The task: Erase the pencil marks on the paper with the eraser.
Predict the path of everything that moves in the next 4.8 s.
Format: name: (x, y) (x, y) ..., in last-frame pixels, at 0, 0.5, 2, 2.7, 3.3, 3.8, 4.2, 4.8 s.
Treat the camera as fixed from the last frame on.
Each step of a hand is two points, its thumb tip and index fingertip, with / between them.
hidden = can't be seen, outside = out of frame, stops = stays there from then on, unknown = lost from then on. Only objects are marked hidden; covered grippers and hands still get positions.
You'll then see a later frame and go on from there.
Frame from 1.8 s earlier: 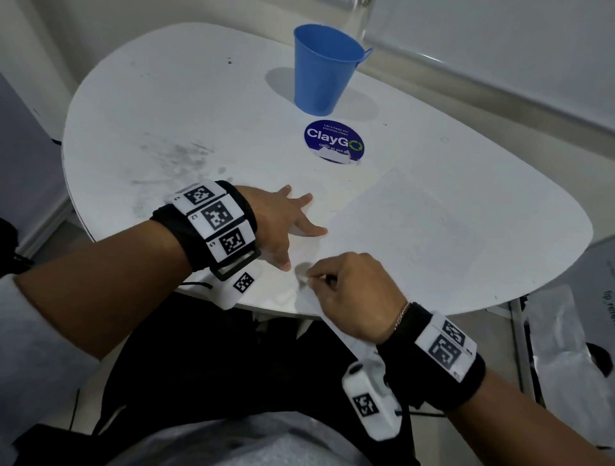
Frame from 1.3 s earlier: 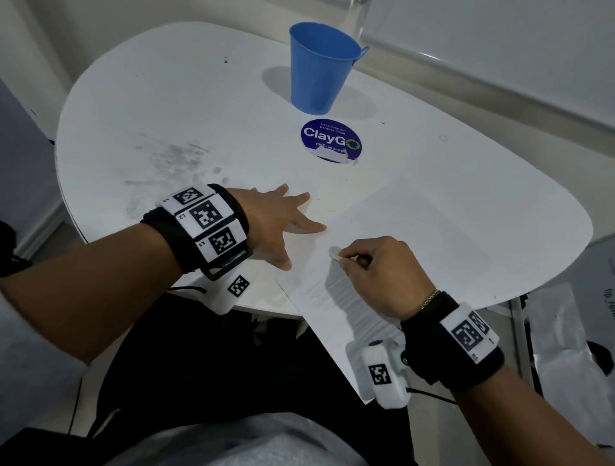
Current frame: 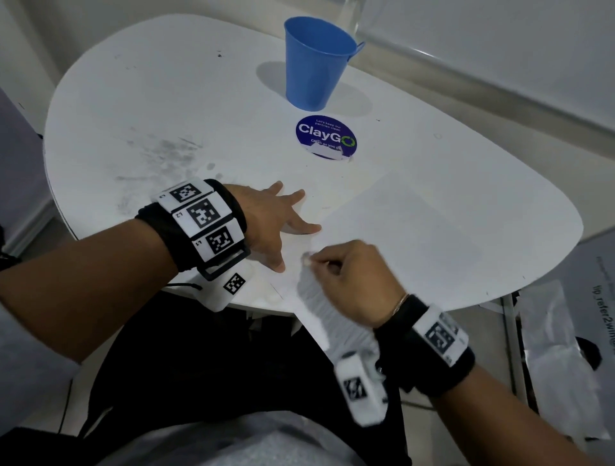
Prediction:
small white eraser: (307, 260) (332, 246) (313, 268) (298, 279) (293, 284) (313, 258) (283, 288) (293, 286)
right hand: (314, 259)/(307, 266) (336, 245)/(332, 251) (317, 267)/(313, 275) (311, 276)/(303, 279) (304, 282)/(295, 287) (317, 258)/(310, 262) (293, 286)/(281, 287) (303, 283)/(296, 289)

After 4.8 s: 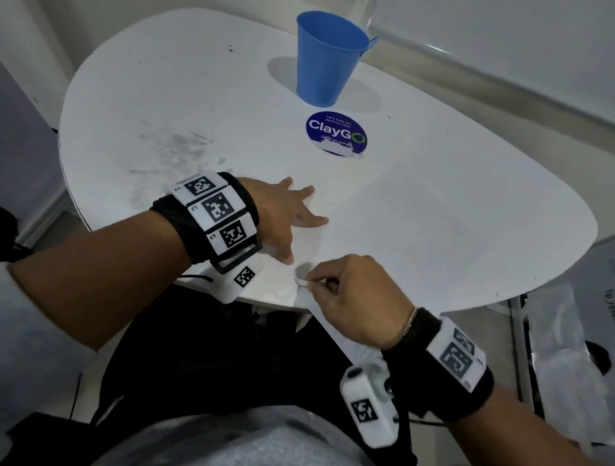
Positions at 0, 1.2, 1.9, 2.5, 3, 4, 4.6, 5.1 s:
small white eraser: (302, 282) (331, 241) (333, 249) (301, 283) (329, 256) (301, 278) (297, 280) (311, 259)
right hand: (311, 279)/(305, 285) (332, 242)/(326, 245) (340, 249)/(333, 251) (310, 281)/(302, 283) (334, 256)/(325, 259) (308, 276)/(298, 277) (303, 277)/(292, 278) (317, 257)/(306, 257)

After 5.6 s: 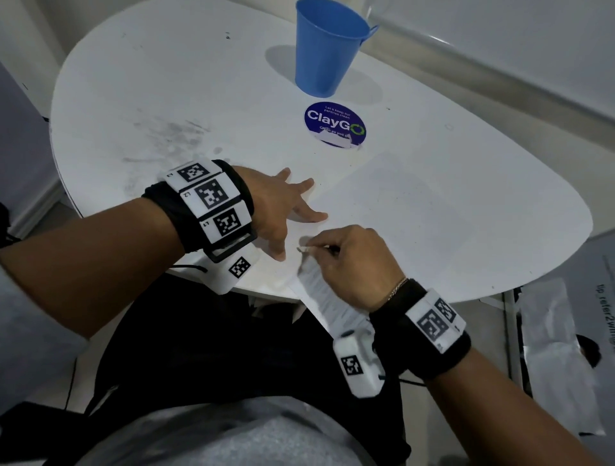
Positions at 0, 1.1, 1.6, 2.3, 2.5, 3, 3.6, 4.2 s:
small white eraser: (303, 249) (311, 254) (351, 234) (343, 238) (350, 231) (339, 244) (321, 245) (320, 245)
right hand: (309, 245)/(298, 245) (318, 252)/(311, 256) (354, 232)/(347, 236) (347, 238)/(340, 242) (353, 228)/(348, 234) (346, 240)/(339, 247) (328, 241)/(323, 249) (324, 241)/(321, 247)

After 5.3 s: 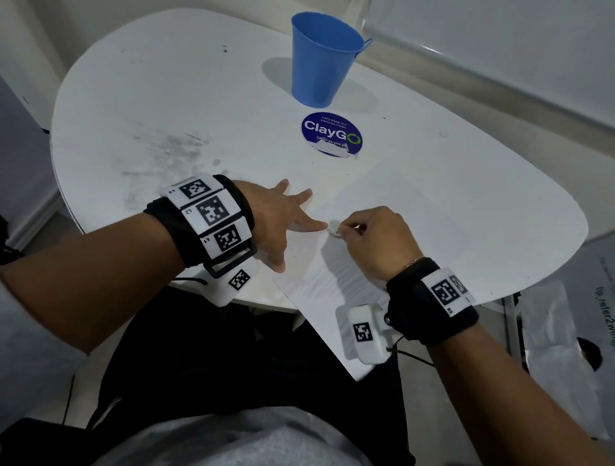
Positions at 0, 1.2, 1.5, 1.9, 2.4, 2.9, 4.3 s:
small white eraser: (335, 231) (307, 267) (305, 266) (317, 254) (305, 269) (331, 249) (310, 258)
left hand: (270, 261)/(324, 219) (287, 265)/(324, 221) stops
right hand: (339, 225)/(335, 236) (317, 264)/(310, 260) (315, 265)/(305, 263) (325, 251)/(316, 248) (312, 267)/(304, 267) (335, 249)/(328, 250) (315, 255)/(304, 252)

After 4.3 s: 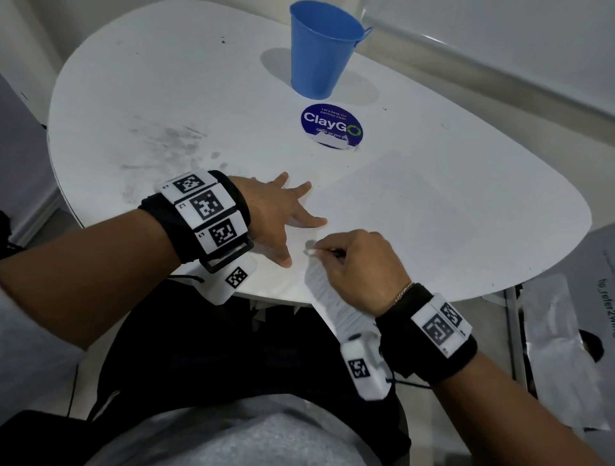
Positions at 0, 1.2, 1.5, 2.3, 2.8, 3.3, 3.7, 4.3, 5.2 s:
small white eraser: (310, 251) (329, 249) (325, 250) (335, 243) (355, 232) (345, 232) (337, 230) (324, 245) (353, 229)
white sheet of paper with pencil marks: (377, 250) (374, 250) (374, 250) (366, 256) (370, 249) (370, 251) (371, 250) (372, 244) (372, 243)
right hand: (315, 248)/(305, 245) (338, 245)/(329, 250) (334, 245)/(325, 248) (343, 241)/(336, 242) (358, 231)/(351, 233) (352, 229)/(345, 235) (340, 231)/(334, 237) (329, 244)/(324, 246) (354, 225)/(350, 231)

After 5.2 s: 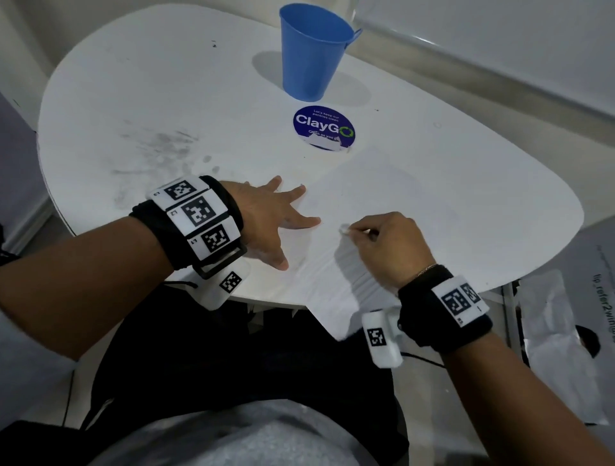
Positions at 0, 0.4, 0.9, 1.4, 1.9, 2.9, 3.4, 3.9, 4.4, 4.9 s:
small white eraser: (346, 230) (341, 238) (305, 260) (319, 249) (311, 252) (323, 248) (307, 258) (310, 248) (338, 233) (337, 240)
right hand: (348, 226)/(344, 232) (344, 236)/(339, 244) (314, 257)/(305, 259) (323, 248)/(316, 253) (317, 248)/(309, 251) (328, 244)/(320, 250) (314, 255)/(306, 260) (317, 247)/(309, 252) (340, 230)/(339, 235) (340, 240)/(335, 246)

